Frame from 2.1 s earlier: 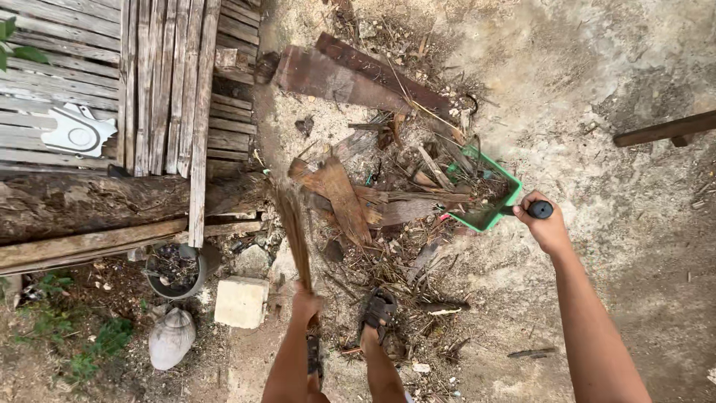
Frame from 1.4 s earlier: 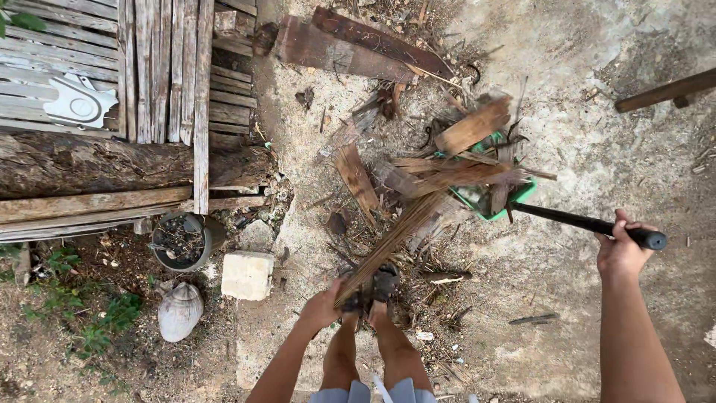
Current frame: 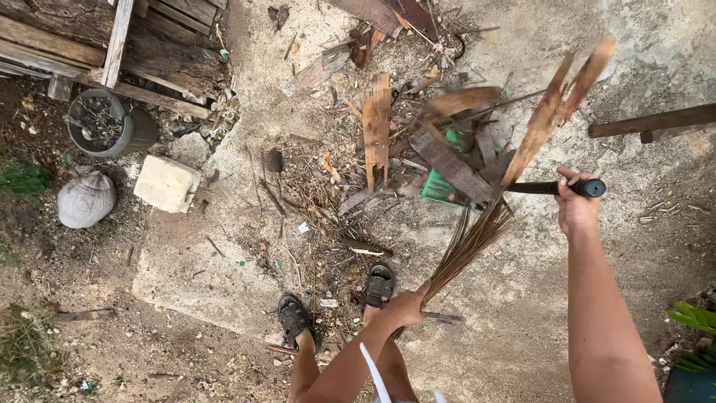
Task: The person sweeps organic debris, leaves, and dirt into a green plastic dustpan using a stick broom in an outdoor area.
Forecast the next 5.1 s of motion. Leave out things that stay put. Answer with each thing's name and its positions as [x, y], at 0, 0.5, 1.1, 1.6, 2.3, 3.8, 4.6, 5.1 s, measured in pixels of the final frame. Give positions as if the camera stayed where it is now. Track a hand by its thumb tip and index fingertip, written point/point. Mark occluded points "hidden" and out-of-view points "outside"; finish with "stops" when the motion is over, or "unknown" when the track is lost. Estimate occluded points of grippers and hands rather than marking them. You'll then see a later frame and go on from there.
stick broom: [461, 252] [264, 268] [418, 226] [428, 248] [360, 237] [388, 260] [342, 252] [373, 204]
green long-handled dustpan: [461, 174] [468, 181] [472, 184] [478, 184] [477, 184] [488, 224] [474, 203] [467, 190]
long orange wood strip: [539, 123] [507, 136] stops
split orange-brown wood piece: [377, 129] [377, 129] [378, 116] [384, 114] stops
gray weathered wood sheet: [450, 162] [459, 175] [459, 175] [479, 170] [467, 163] stops
left hand: [412, 315]/[420, 277] [295, 321]/[281, 309] [422, 293]/[415, 265] [395, 329]/[388, 298] [400, 275]/[395, 271] [420, 325]/[416, 318] [385, 272]/[362, 271] [413, 229]/[388, 221]
right hand: [562, 182]/[576, 180] [552, 181]/[567, 178] [549, 181]/[564, 179] [551, 189]/[566, 187] [541, 190]/[554, 190] [542, 179]/[556, 180] [520, 164]/[528, 167] [501, 162]/[506, 163]

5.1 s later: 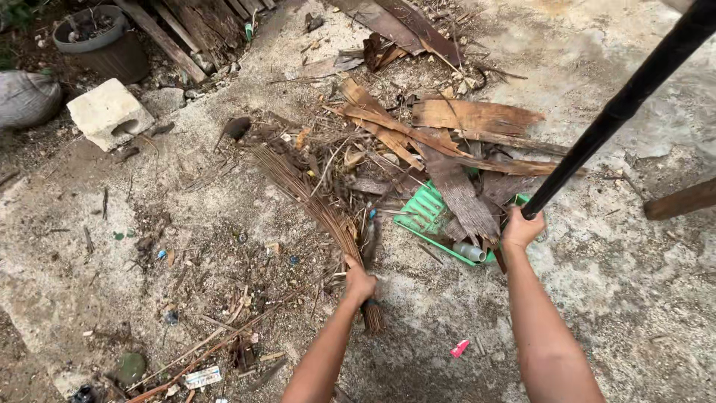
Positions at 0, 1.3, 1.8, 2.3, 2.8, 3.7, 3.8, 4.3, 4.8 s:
stick broom: [322, 215] [364, 195] [412, 203] [443, 244] [331, 159] [235, 190] [222, 195] [204, 181] [220, 186]
green long-handled dustpan: [459, 222] [504, 231] [477, 222] [494, 228] [488, 225] stops
wide tan wood sheet: [478, 116] [478, 116] [478, 116] [575, 132] [566, 130] stops
long orange wood strip: [520, 167] [520, 167] [520, 167] [609, 195] [598, 188] stops
split orange-brown wood piece: [378, 121] [393, 81] [387, 85] [462, 106] stops
gray weathered wood sheet: [460, 196] [460, 196] [460, 196] [527, 229] [519, 221] stops
long thin reddish stick: [201, 358] [201, 358] [201, 358] [201, 358] [201, 358] [201, 358] [201, 358] [201, 358] [217, 356]
left hand: [368, 276]/[337, 252] [356, 262]/[341, 232] [402, 278]/[398, 243] [390, 298]/[403, 261] [275, 250]/[274, 218] [276, 257]/[262, 257] [270, 263]/[256, 267] [224, 281]/[204, 278] [245, 277]/[223, 272]
right hand: [514, 198]/[520, 198] [563, 222]/[572, 219] [530, 214]/[539, 207] [538, 219]/[564, 216] [408, 267]/[393, 252] [386, 234]/[388, 208] [356, 248]/[351, 222] [232, 377]/[222, 354] [258, 333]/[251, 323]

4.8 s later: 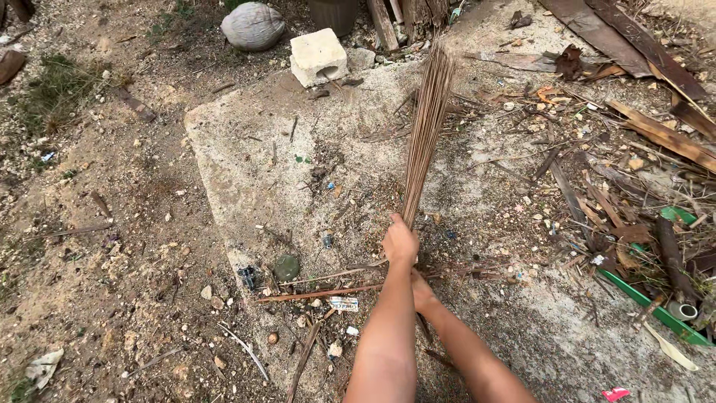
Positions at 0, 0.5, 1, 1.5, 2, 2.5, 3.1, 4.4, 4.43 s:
stick broom: [424, 143] [474, 139] [448, 150] [422, 171] [577, 237] [523, 169] [613, 263] [423, 181] [439, 179]
long thin reddish stick: [364, 289] [611, 248] [669, 259] [669, 258] [709, 291] outside outside outside outside
dark oval seed pod: [427, 96] [427, 96] [427, 96] [422, 96] [511, 72] stops
left hand: [411, 231]/[394, 219] [434, 236]/[421, 224] [434, 231]/[418, 224] [414, 234]/[404, 210] [496, 296]/[514, 266] [439, 231]/[454, 203] [522, 321]/[539, 293] [429, 252]/[419, 240] [440, 255]/[428, 239]
right hand: [393, 287]/[389, 275] [552, 225]/[548, 215] [647, 288]/[663, 259] [654, 288]/[672, 258] [638, 264]/[656, 242] [665, 291]/[698, 283] [690, 306]/[704, 296] [666, 279]/[678, 257] [662, 278]/[674, 256]

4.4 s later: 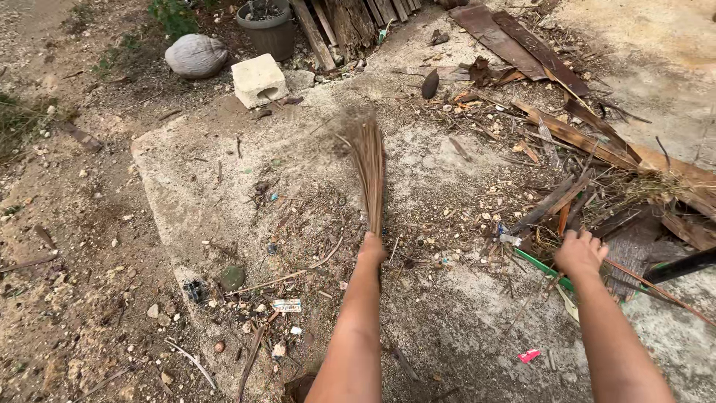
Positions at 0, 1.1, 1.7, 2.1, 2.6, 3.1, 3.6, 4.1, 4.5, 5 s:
stick broom: [371, 181] [393, 128] [363, 166] [258, 289] [319, 273] [436, 203] [407, 216] [407, 216] [407, 216] [398, 210]
brown bowl-shaped husk: [298, 390] [298, 390] [298, 390] [298, 390] [298, 390] [298, 390] [290, 390] [373, 297] [533, 202] [583, 220]
left hand: [380, 252]/[370, 239] [377, 202]/[382, 218] [366, 192]/[369, 196] [199, 242]/[195, 246] [177, 276]/[176, 282] [279, 206]/[275, 210] [347, 193]/[343, 195] [361, 195]/[358, 196] [396, 204]/[389, 205] [427, 251]/[402, 242]
right hand: [563, 249]/[571, 229] [398, 220]/[400, 216] [414, 238]/[419, 223] [348, 326]/[346, 312] [403, 297]/[389, 279] [452, 262]/[460, 235] [335, 361]/[322, 338] [365, 285]/[365, 263] [536, 212]/[556, 206] [669, 250]/[681, 264]

